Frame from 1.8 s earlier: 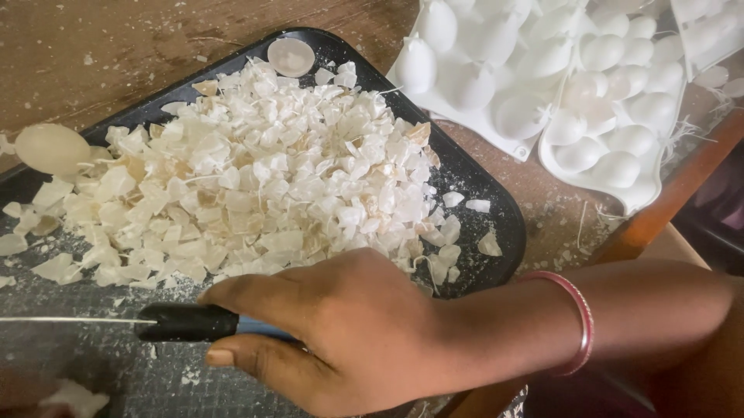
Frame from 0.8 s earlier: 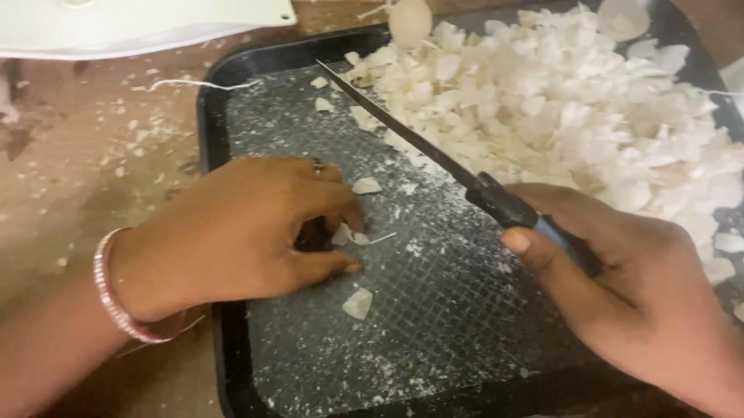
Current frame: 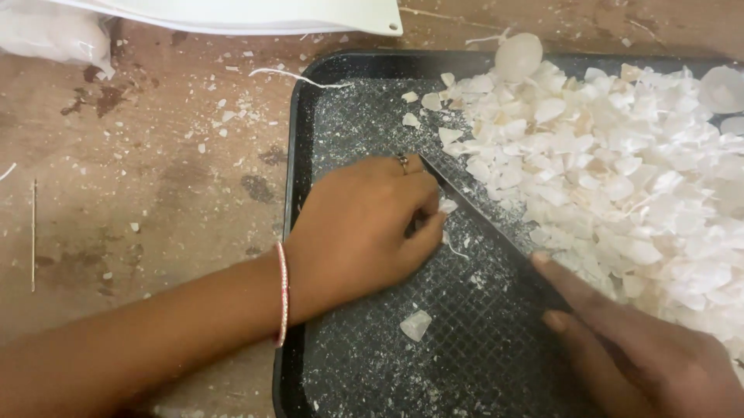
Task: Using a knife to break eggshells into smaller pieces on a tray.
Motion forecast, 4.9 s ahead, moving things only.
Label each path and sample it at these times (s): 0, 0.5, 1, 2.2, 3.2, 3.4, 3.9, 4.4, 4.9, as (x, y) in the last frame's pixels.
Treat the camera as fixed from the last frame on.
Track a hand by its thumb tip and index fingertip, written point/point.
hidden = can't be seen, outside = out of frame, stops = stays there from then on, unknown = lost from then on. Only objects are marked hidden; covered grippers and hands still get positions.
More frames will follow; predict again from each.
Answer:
knife with blue and black handle: (529, 262) (523, 271) (528, 273) (544, 252) (524, 257) (501, 308) (501, 294) (527, 249) (520, 262)
angular white shell fragment: (415, 325) (415, 325) (415, 325) (415, 325) (415, 325) (415, 325) (445, 260) (467, 229) (467, 229)
small white shell fragment: (446, 206) (444, 211) hidden (459, 196) hidden hidden hidden hidden hidden
left hand: (438, 221)/(415, 224) (426, 215)/(427, 201) (409, 232)/(456, 176) (384, 171)/(420, 166) (360, 142)/(396, 102) (341, 136)/(376, 101) (351, 137)/(385, 102) (402, 158)/(423, 139) (435, 227)/(466, 199)
right hand: (558, 331)/(556, 266) (554, 341)/(545, 277) (559, 348)/(540, 279) (567, 319)/(558, 271) (589, 323)/(575, 272) (551, 365)/(526, 308) (548, 366)/(514, 309) (571, 312)/(564, 263) (559, 333)/(538, 292)

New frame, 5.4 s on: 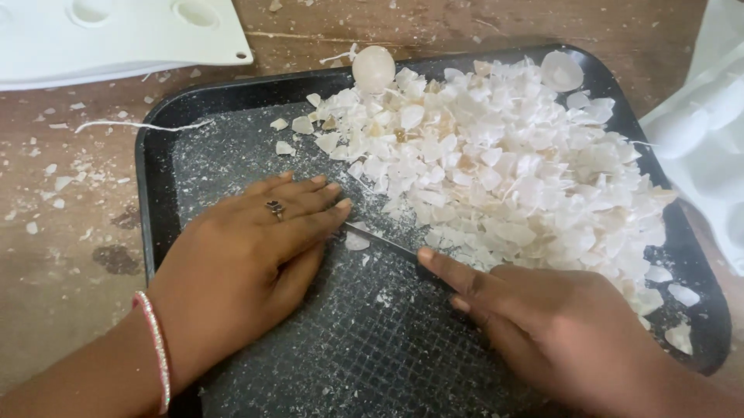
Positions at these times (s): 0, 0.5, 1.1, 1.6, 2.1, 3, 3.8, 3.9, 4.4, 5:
knife with blue and black handle: (425, 260) (430, 258) (434, 263) (414, 319) (435, 257) (491, 192) (416, 292) (416, 296) (415, 305) outside
angular white shell fragment: (357, 237) (357, 237) (357, 237) (357, 237) (375, 219) hidden hidden hidden hidden hidden
left hand: (322, 243)/(344, 208) (329, 254)/(341, 208) (326, 234)/(331, 198) (274, 230)/(312, 181) (279, 229)/(309, 192) (283, 221)/(311, 191) (302, 217)/(299, 201) (302, 209)/(292, 198) (300, 205)/(266, 216) (518, 114)/(514, 90)
right hand: (472, 310)/(439, 279) (482, 307)/(442, 270) (480, 309)/(449, 261) (479, 371)/(428, 316) (493, 314)/(457, 277) (519, 258)/(507, 198) (476, 333)/(442, 274) (475, 339)/(438, 280) (472, 353)/(438, 289) outside

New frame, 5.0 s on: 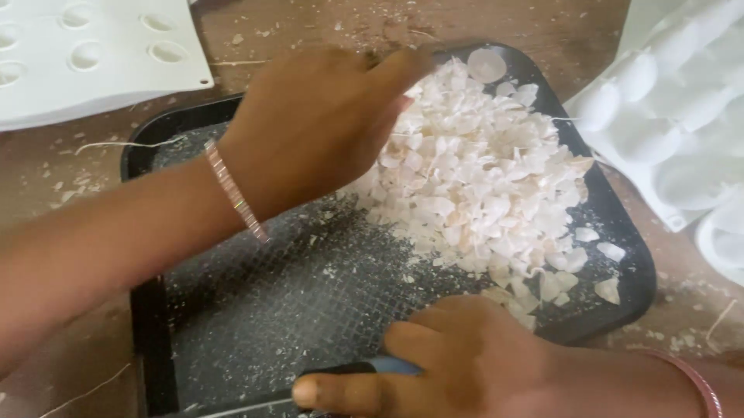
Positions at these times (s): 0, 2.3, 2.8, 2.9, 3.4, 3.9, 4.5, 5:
knife with blue and black handle: (300, 395) (422, 167) (397, 253) (400, 262) (395, 272) (387, 285) (416, 286) (416, 286)
round translucent shell piece: (486, 65) (270, 263) (274, 256) (255, 255) (279, 254) (272, 268) (275, 263) (268, 259)
left hand: (408, 103)/(405, 84) (268, 282)/(271, 246) (274, 279)/(266, 251) (268, 266)/(255, 227) (275, 277)/(294, 232) (288, 290)/(292, 245) (286, 290)/(290, 237) (293, 295)/(288, 214)
right hand: outside/(307, 389) (463, 225)/(448, 166) (448, 303)/(415, 241) (450, 303)/(421, 256) (443, 319)/(407, 260) (423, 330)/(388, 257) (456, 325)/(415, 262) (460, 327)/(424, 267)

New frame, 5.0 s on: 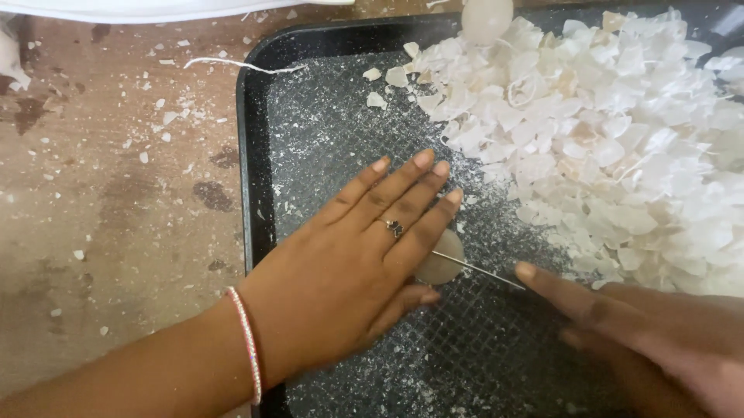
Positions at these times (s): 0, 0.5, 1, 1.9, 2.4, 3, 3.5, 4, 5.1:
knife with blue and black handle: (529, 290) (520, 299) (522, 295) (495, 295) outside (660, 298) (509, 298) (519, 287) (592, 348)
round translucent shell piece: (438, 257) (446, 254) (450, 255) (448, 260) (719, 213) (604, 247) (456, 247) (477, 235) (480, 242)
left hand: (440, 294)/(451, 197) (454, 380)/(453, 196) (461, 387)/(460, 197) (455, 380)/(472, 202) (465, 347)/(462, 175) (453, 335)/(458, 180) (449, 345)/(457, 235) (443, 332)/(469, 247) (442, 338)/(463, 257)
right hand: (575, 351)/(545, 273) (561, 356)/(533, 279) (557, 358)/(522, 269) (537, 378)/(497, 276) (742, 364)/outside (672, 359)/(672, 301) (522, 357)/(533, 280) (528, 352)/(540, 274) outside/(631, 355)

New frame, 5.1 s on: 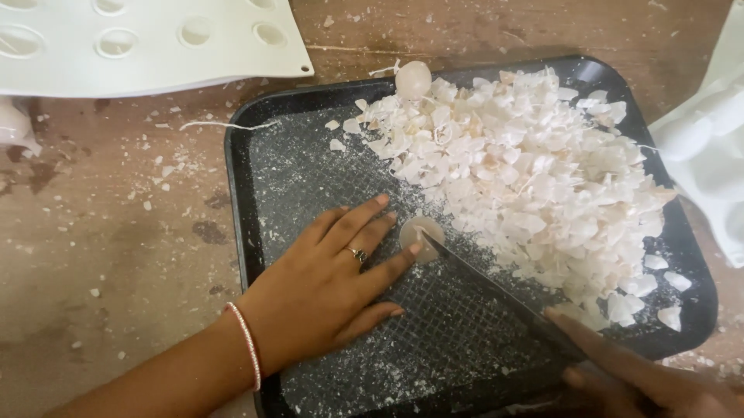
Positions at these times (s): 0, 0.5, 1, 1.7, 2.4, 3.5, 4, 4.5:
knife with blue and black handle: (537, 322) (566, 307) (495, 282) (491, 286) (491, 297) (499, 284) (499, 278) (487, 275)
round translucent shell piece: (422, 238) (422, 227) (419, 243) (419, 243) (422, 253) (426, 239) (428, 239) (427, 247)
left hand: (400, 313)/(409, 250) (407, 325)/(409, 238) (405, 315)/(394, 256) (394, 304)/(390, 260) (423, 282)/(428, 202) (427, 336)/(436, 193) (416, 335)/(434, 195) (429, 275)/(429, 195)
right hand: (595, 389)/(566, 322) (645, 337)/(638, 276) (522, 347)/(517, 283) (516, 338)/(513, 277) (515, 358)/(506, 285) (523, 339)/(550, 324) (535, 343)/(544, 327) (504, 323)/(523, 320)

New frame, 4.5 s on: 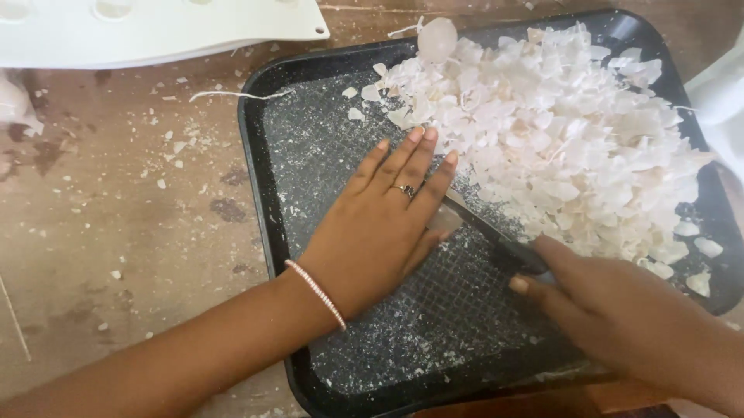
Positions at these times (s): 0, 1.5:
left hand: (451, 243)/(453, 158) (423, 219)/(428, 198)
right hand: (524, 290)/(542, 287) (504, 302)/(520, 251)

